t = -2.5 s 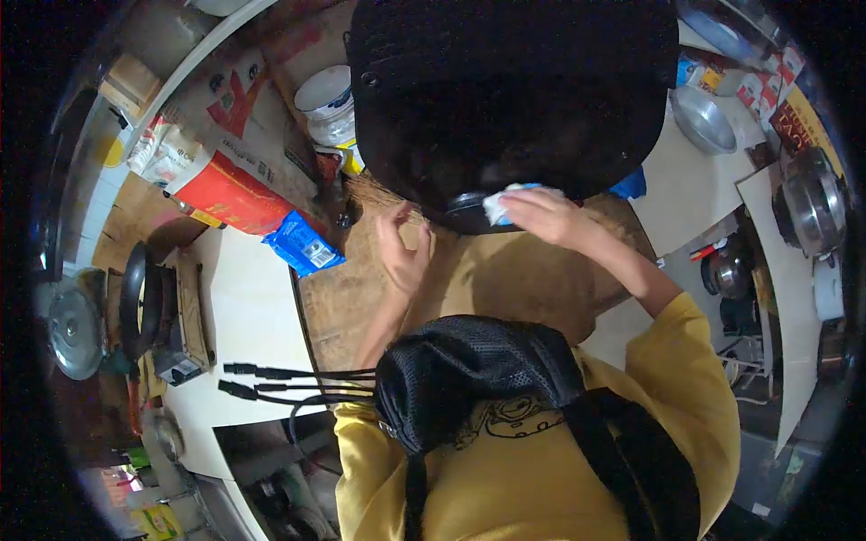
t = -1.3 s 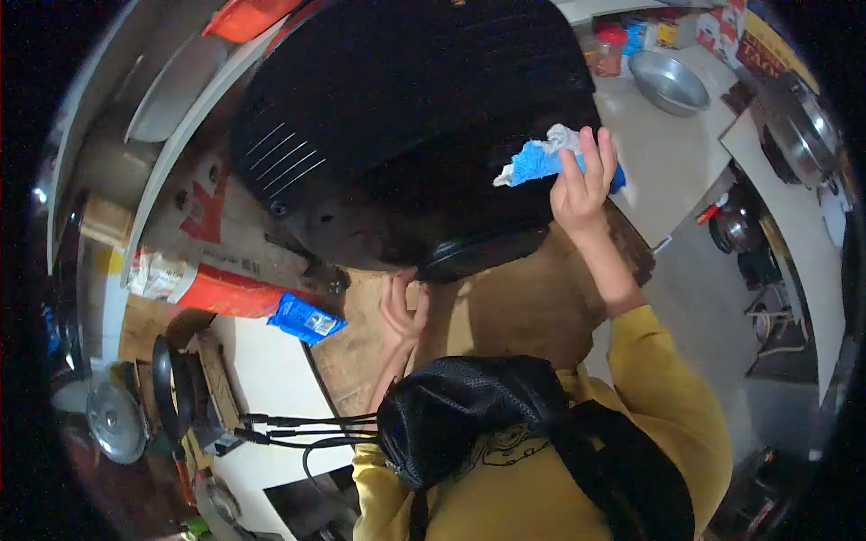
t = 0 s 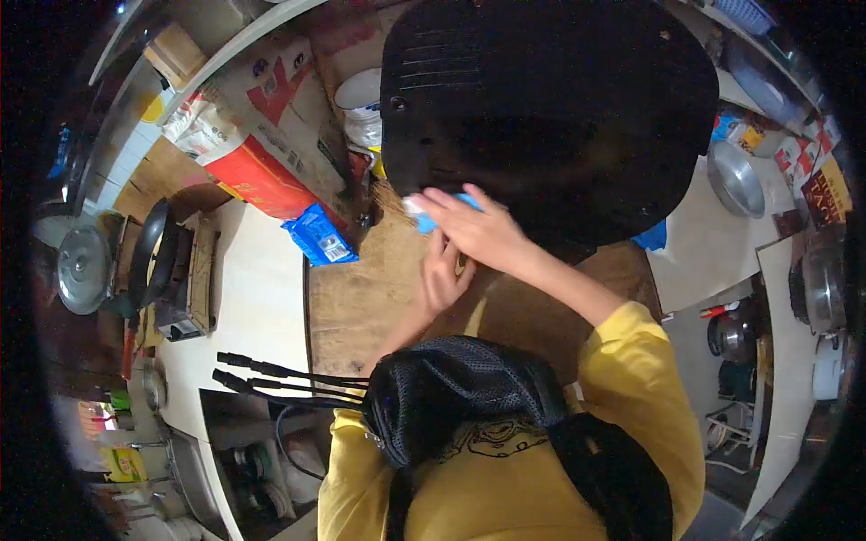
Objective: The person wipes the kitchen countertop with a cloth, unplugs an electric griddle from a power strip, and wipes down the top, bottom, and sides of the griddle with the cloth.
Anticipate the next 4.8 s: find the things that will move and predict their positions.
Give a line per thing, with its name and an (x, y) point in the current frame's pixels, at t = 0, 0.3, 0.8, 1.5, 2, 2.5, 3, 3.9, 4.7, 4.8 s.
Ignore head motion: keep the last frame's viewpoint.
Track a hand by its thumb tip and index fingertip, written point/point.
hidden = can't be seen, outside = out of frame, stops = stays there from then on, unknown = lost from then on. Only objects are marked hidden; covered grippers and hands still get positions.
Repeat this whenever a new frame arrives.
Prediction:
blue and white cloth: (440, 208) (426, 141) (592, 167) (521, 173) (534, 166) (527, 187) (529, 255) (505, 244) (536, 234) (571, 239)
left hand: (471, 258)/(465, 232) (470, 253)/(468, 232) (478, 240)/(494, 216) (519, 229)/(529, 188) (522, 219)/(529, 176) (526, 239)/(531, 201) (504, 275)/(505, 263) (492, 283)/(487, 256) (517, 277)/(515, 246) (535, 276)/(544, 250)
right hand: (451, 222)/(426, 199) (450, 160)/(420, 123) (609, 184)/(613, 152) (535, 196)/(530, 178) (554, 190)/(544, 163) (545, 216)/(537, 192) (520, 275)/(515, 257) (487, 272)/(479, 254) (539, 270)/(546, 248) (565, 274)/(578, 249)

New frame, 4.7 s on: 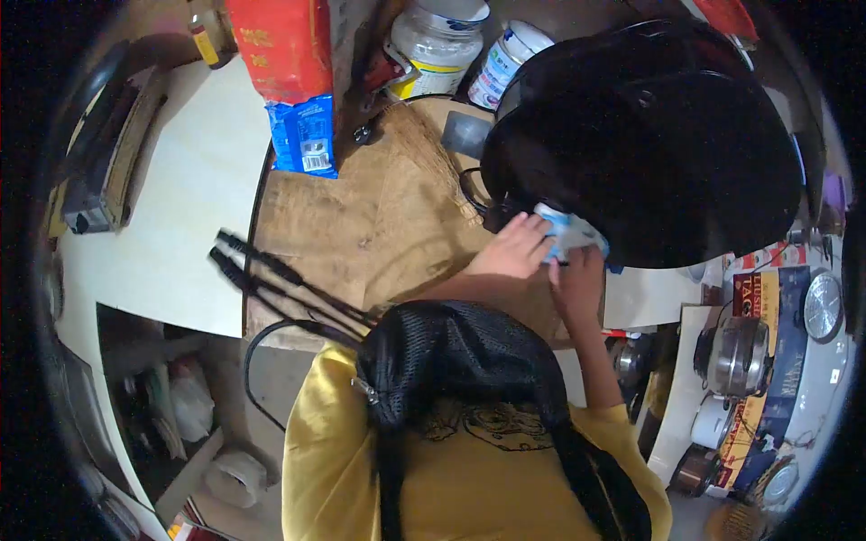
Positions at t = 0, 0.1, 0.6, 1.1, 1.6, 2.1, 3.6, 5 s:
red and black electric griddle: (639, 146) (639, 146) (639, 146) (639, 146) (639, 146) (639, 146) (690, 177) (476, 360)
blue and white cloth: (568, 234) (589, 249) (588, 258) (565, 259) (562, 271) (637, 244) hidden (602, 244)
left hand: (537, 266)/(551, 238) (549, 270)/(567, 250) (565, 283)/(589, 263) (568, 305)/(591, 286) (577, 300)/(591, 282) (612, 272)/(631, 267) (669, 137)/(588, 41) (303, 353)/(318, 330)
right hand: (553, 265)/(568, 248) (567, 274)/(587, 259) (574, 272)/(603, 271) (592, 281)/(596, 273) (565, 277)/(566, 266) (657, 277)/(660, 264) (757, 271)/(756, 199) (554, 453)/(569, 458)

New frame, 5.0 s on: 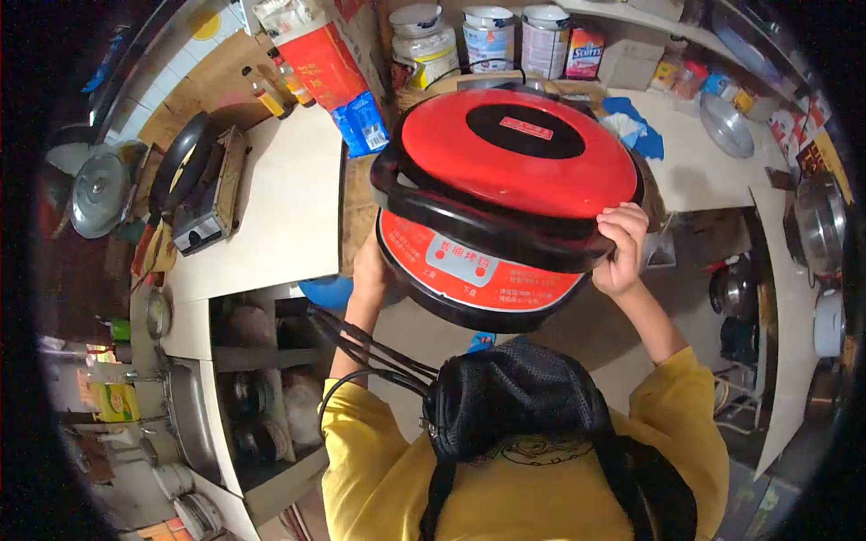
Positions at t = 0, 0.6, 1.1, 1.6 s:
red and black electric griddle: (503, 196) (478, 182) (487, 172) (490, 158)
left hand: (372, 229)/(386, 220) (383, 241)/(379, 226) (397, 233)/(396, 224) (399, 224)/(398, 221)
right hand: (594, 241)/(600, 224) (501, 271)/(489, 269) (506, 252)/(497, 243) (488, 258)/(476, 237)

